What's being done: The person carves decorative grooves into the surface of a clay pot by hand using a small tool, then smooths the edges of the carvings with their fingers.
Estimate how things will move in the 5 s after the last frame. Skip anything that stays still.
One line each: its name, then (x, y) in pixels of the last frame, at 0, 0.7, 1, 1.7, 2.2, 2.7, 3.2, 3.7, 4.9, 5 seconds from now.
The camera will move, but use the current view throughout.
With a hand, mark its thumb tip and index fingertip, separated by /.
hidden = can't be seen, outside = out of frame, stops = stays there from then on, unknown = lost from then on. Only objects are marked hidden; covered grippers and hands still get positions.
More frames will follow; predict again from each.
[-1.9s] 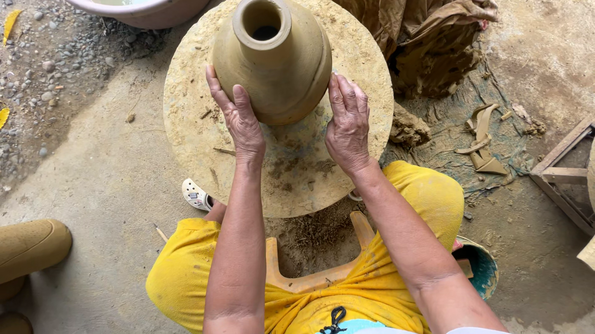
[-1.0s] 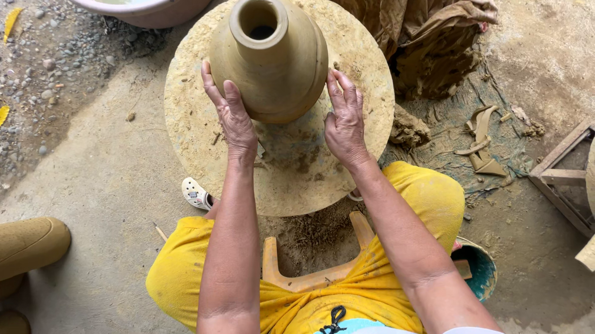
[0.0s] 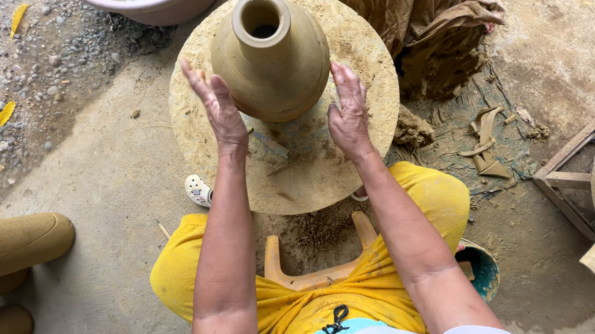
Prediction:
clay pot with carved grooves: (271, 60) (268, 60) (268, 58) (265, 65) (265, 74) (262, 68) (275, 68) (285, 59) (271, 56) (271, 56)
round pottery wheel: (284, 101) (285, 102) (284, 99) (282, 101) (282, 106) (283, 96) (288, 92) (287, 85) (274, 82) (289, 83)
left hand: (220, 83)/(182, 66) (234, 82)/(203, 70) (240, 88)/(206, 79) (229, 88)/(198, 73) (188, 126)/(149, 133) (223, 162)/(182, 164) (261, 173)/(237, 194) (303, 186)/(281, 198) (236, 173)/(202, 180) (237, 161)/(206, 162)
right hand: (339, 108)/(334, 66) (325, 135)/(325, 87) (316, 139)/(321, 93) (315, 138)/(321, 93) (345, 89)/(329, 71) (294, 124)/(313, 86) (313, 121)/(333, 84) (310, 121)/(336, 90) (497, 162)/(536, 127) (469, 144)/(483, 120)

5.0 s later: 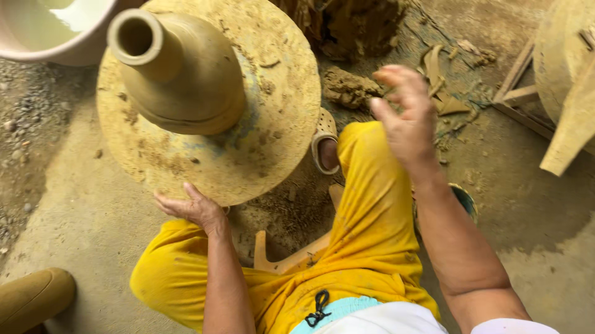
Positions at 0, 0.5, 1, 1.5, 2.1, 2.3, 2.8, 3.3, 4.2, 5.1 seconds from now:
clay pot with carved grooves: (180, 74) (206, 94) (200, 88) (231, 146) (262, 213) (257, 259) (247, 287) (239, 288) (237, 302) (237, 302)
round pottery wheel: (208, 95) (188, 107) stops
small metal carving blade: (147, 70) (147, 70) (147, 70) (147, 70) (147, 70) (147, 70) (147, 70) (147, 70) (168, 69) (325, 172)
left hand: (186, 184)/(156, 194) (132, 123)/(150, 97) (119, 124)/(160, 95) (177, 156)/(210, 132) (196, 224)/(236, 191) (182, 301)/(206, 244) outside/(194, 285) outside/(185, 298) outside/(159, 317) outside/(174, 328)
right hand: (375, 101)/(378, 75) (251, 48)/(226, 57) (239, 8)/(210, 34) (279, 109)/(262, 80) (304, 251)/(302, 168) (308, 305)/(300, 214) (299, 326)/(283, 237) (280, 278)/(263, 236) (194, 57)/(182, 55) (333, 163)/(325, 158)

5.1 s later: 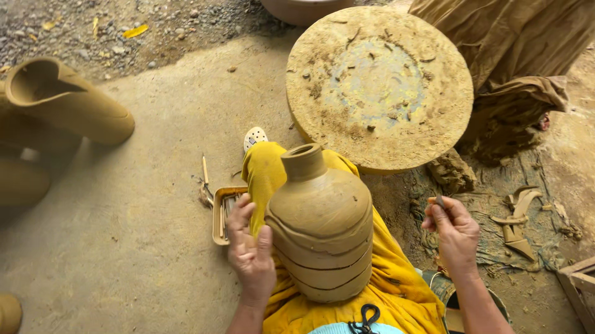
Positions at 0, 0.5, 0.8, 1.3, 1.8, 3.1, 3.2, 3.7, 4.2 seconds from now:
clay pot with carved grooves: (320, 230) (315, 223) (319, 218) (321, 228) (315, 231) (323, 214) stops
small metal carving blade: (439, 200) (374, 243) (330, 242) (248, 239) (260, 232) (364, 293) (370, 293) (359, 261) (360, 247)
left hand: (268, 227)/(254, 206) (288, 236)/(269, 211) (339, 297)/(328, 272) (233, 249)/(242, 247) (237, 246)/(241, 244) (359, 297)/(339, 291) (361, 295)/(344, 288) (303, 245)/(278, 212) (306, 245)/(280, 212)
right hand: (435, 206)/(431, 198) (385, 247)/(378, 239) (354, 283)/(358, 270) (336, 310)/(321, 255) (345, 310)/(328, 269) (369, 315)/(366, 288) (375, 310)/(367, 289) (374, 281)/(364, 262) (374, 268)/(366, 253)

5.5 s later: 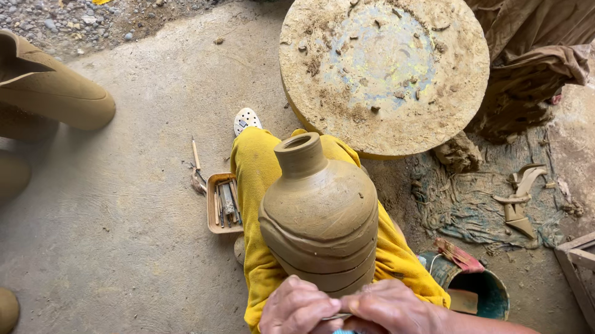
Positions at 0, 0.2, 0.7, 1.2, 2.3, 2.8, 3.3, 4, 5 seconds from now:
clay pot with carved grooves: (319, 221) (319, 221) (318, 227) (323, 219) (322, 227) (322, 227) (325, 222) (314, 214) (312, 231)
small metal carving blade: (337, 315) (259, 321) (254, 297) hidden (403, 203) (415, 186) (391, 173) (400, 125) (429, 153)
left hand: (347, 321)/(333, 301) (230, 293)/(236, 296) (223, 265)/(235, 269) (364, 326)/(363, 318) (308, 245)/(235, 210) (218, 217)/(234, 226) (327, 271)/(279, 230) (223, 234)/(240, 214) (236, 293)/(234, 247)
right hand: (346, 324)/(339, 304) (344, 315)/(327, 261) (368, 297)/(348, 256) (386, 321)/(379, 288) (393, 205)/(383, 201) (405, 190)/(393, 186) (387, 175)/(375, 174) (401, 130)/(404, 121) (330, 169)/(304, 168)

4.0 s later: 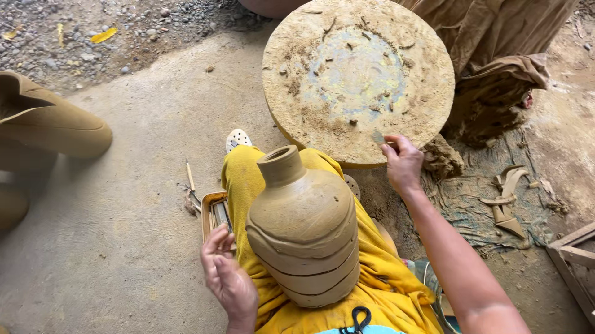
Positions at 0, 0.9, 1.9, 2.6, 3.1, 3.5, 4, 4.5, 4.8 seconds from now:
clay pot with carved grooves: (303, 232) (308, 249) (315, 269) (326, 247) (328, 239) (326, 241) (322, 242) (334, 242) (329, 241)
small metal carving blade: (380, 139) (399, 160) stops
left hand: (213, 258)/(231, 238) (229, 317)/(227, 271) unknown
right hand: (385, 143)/(387, 135) (314, 187)/(291, 187) (477, 318)/(476, 293) (397, 264)/(399, 252) (343, 306)/(333, 281) (358, 292)/(348, 269) outside/(326, 285) (371, 257)/(356, 216) (355, 313)/(334, 253)

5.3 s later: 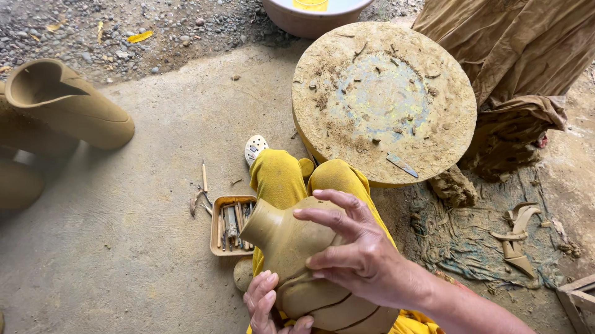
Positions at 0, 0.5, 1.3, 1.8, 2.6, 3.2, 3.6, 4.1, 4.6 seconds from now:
clay pot with carved grooves: (314, 262) (310, 266) (319, 268) (318, 259) (325, 254) (335, 251) (336, 251) (339, 245) (321, 246)
left hand: (311, 317)/(269, 293) (306, 316)/(260, 291) (262, 309)/(253, 264) (279, 300)/(264, 258) (285, 297)/(267, 268) (294, 326)/(264, 268) outside/(266, 260) (264, 273)/(255, 226) (275, 300)/(255, 240)
right hand: (320, 277)/(316, 264) (315, 275)/(303, 208) (370, 263)/(362, 213) (355, 300)/(349, 261) (380, 250)/(364, 205) (355, 293)/(342, 241) (345, 313)/(329, 274) (398, 228)/(377, 190) (386, 223)/(360, 190)

